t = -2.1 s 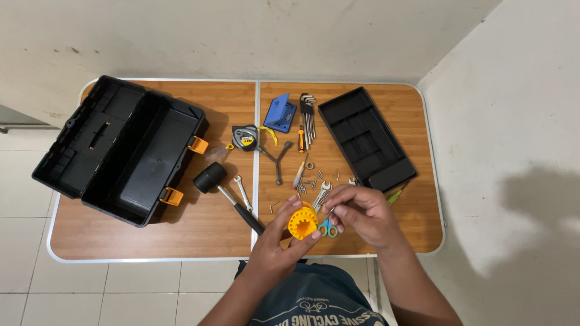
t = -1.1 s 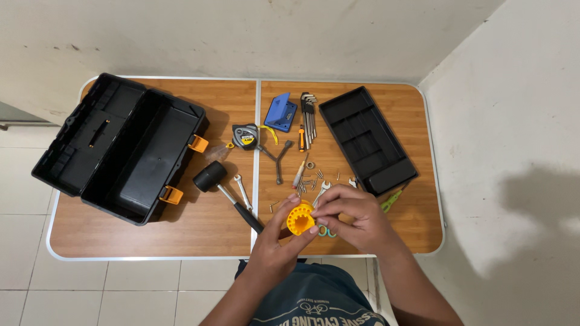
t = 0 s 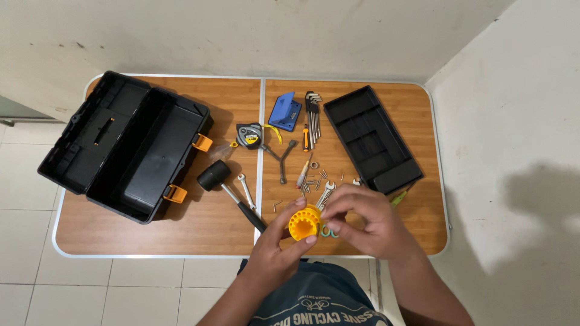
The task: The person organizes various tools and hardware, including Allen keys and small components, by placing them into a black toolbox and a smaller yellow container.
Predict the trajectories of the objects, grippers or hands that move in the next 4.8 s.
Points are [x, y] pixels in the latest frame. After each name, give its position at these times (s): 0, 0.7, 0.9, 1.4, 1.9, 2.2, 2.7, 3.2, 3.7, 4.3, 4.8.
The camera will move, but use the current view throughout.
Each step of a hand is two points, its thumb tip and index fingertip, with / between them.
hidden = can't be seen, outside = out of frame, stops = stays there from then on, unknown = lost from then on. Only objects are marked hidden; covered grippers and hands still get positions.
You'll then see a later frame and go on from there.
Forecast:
yellow cylindrical bit holder: [304, 223] [311, 232] [313, 233] [313, 232] [313, 230] [311, 229] [277, 212] [260, 212] [263, 215] [280, 210] [249, 221]
small metal screwdriver bit: [321, 217] [339, 225] [336, 226] [328, 227] [326, 228] [324, 227] hidden hidden hidden hidden hidden
small metal screwdriver bit: hidden hidden hidden hidden hidden hidden hidden hidden hidden [308, 189] [252, 212]
left hand: [303, 239]/[318, 234] [306, 237]/[304, 237] [312, 243]/[306, 240] [315, 244]/[306, 236] [311, 243]/[306, 231] [311, 241]/[304, 230] [281, 229]/[283, 208] [265, 229]/[264, 206] [269, 231]/[248, 206] [260, 207]/[268, 181] [231, 205]/[262, 199]
right hand: [330, 224]/[328, 216] [349, 218]/[347, 216] [347, 221]/[344, 218] [337, 227]/[337, 223] [332, 234]/[334, 226] [332, 229]/[333, 223] [326, 183]/[327, 182] [314, 177]/[314, 175] [327, 177]/[327, 174] [320, 190]/[317, 184] [266, 210]/[262, 202]

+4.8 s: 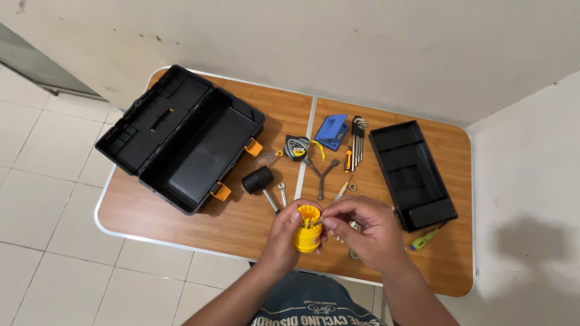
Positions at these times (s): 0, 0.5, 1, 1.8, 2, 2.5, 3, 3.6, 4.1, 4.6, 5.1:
yellow cylindrical bit holder: [307, 229] [281, 225] [279, 223] [264, 225] [265, 227] [271, 227] [280, 224] [285, 223] [287, 223] [296, 228] [294, 232]
small metal screwdriver bit: [317, 222] [283, 216] [279, 215] hidden hidden hidden hidden hidden hidden hidden hidden
small metal screwdriver bit: hidden hidden hidden hidden hidden hidden [361, 207] [356, 200] [358, 201] [326, 210] [331, 214]
left hand: [295, 211]/[319, 211] [270, 205]/[296, 209] [269, 202]/[292, 207] [260, 215]/[273, 212] [260, 216]/[272, 214] [269, 216]/[280, 214] [278, 209]/[289, 210] [287, 208]/[296, 211] [287, 207]/[296, 210] [296, 210]/[307, 214] [294, 218]/[308, 220]
right hand: [331, 223]/[328, 214] [290, 218]/[289, 209] [294, 217]/[283, 210] [347, 208]/[348, 209] [345, 209]/[347, 210] [347, 213]/[350, 213] [364, 210]/[362, 202] [361, 207]/[358, 195] [364, 206]/[365, 195] [332, 212]/[332, 203] [338, 216]/[339, 208]

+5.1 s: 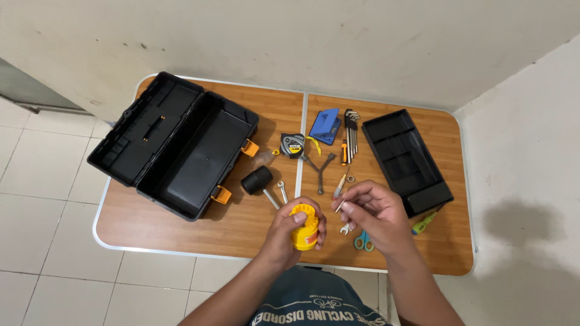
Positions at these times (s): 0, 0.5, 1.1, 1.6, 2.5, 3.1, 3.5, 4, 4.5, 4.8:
yellow cylindrical bit holder: [304, 227] [305, 231] [309, 231] [311, 231] [309, 231] [306, 229] [302, 229] [293, 226] [295, 218] [292, 218]
small metal screwdriver bit: [339, 206] [330, 213] [314, 223] [314, 222] [310, 220] hidden hidden hidden hidden hidden
left hand: [304, 213]/[317, 215] [298, 213]/[320, 220] [305, 211]/[324, 216] [306, 210]/[327, 214] [304, 208]/[323, 214] [301, 209]/[319, 216] [296, 211]/[314, 218] [284, 208]/[303, 216] [285, 201]/[304, 208] [282, 201]/[301, 208]
right hand: [346, 207]/[346, 199] [343, 210]/[339, 205] [326, 218]/[322, 214] [323, 219]/[319, 217] [319, 224]/[318, 219] [330, 214]/[321, 205] [346, 191]/[342, 189] [343, 199]/[341, 198] [338, 203]/[339, 203] [337, 206]/[340, 206]

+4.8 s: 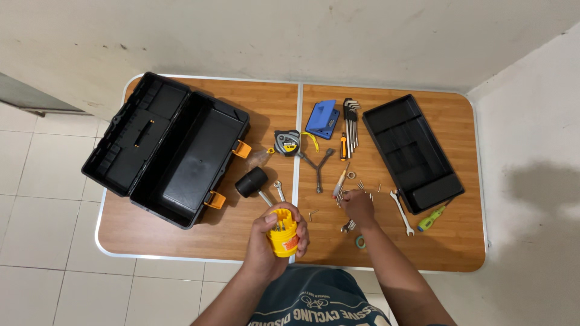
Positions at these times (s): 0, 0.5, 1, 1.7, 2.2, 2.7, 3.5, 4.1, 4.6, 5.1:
yellow cylindrical bit holder: [283, 233] [282, 237] [287, 238] [294, 235] [298, 233] [300, 234] [301, 237] stops
small metal screwdriver bit: hidden hidden [340, 192] [330, 202] [310, 220] [308, 226] [302, 231] stops
left hand: [272, 216]/[293, 221] [272, 219]/[294, 224] [277, 219]/[299, 223] [285, 213]/[302, 216] [289, 210]/[314, 214] [289, 208]/[315, 214] [291, 211]/[317, 215] [294, 212]/[318, 218] stops
right hand: [341, 202]/[344, 201] [345, 197]/[349, 198] [340, 188]/[345, 189] [339, 199]/[336, 194] [320, 222]/[312, 214] [315, 223]/[313, 216] [310, 226]/[308, 221] [310, 228]/[309, 223] [307, 231]/[306, 227] [310, 234]/[312, 229]

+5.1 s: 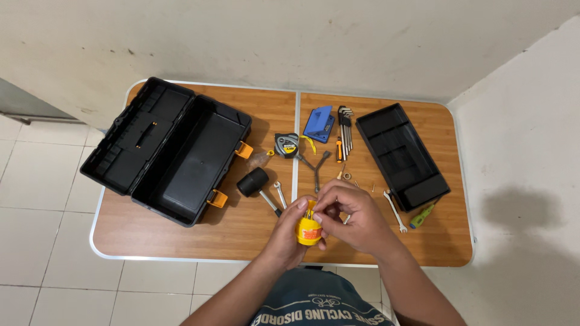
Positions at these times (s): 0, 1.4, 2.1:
yellow cylindrical bit holder: [309, 224] [327, 225] [312, 225]
left hand: [302, 200]/[323, 207] [324, 212]/[335, 211] [307, 211]/[317, 210]
right hand: [317, 217]/[319, 212] [357, 195]/[356, 195] [347, 194]/[355, 197]

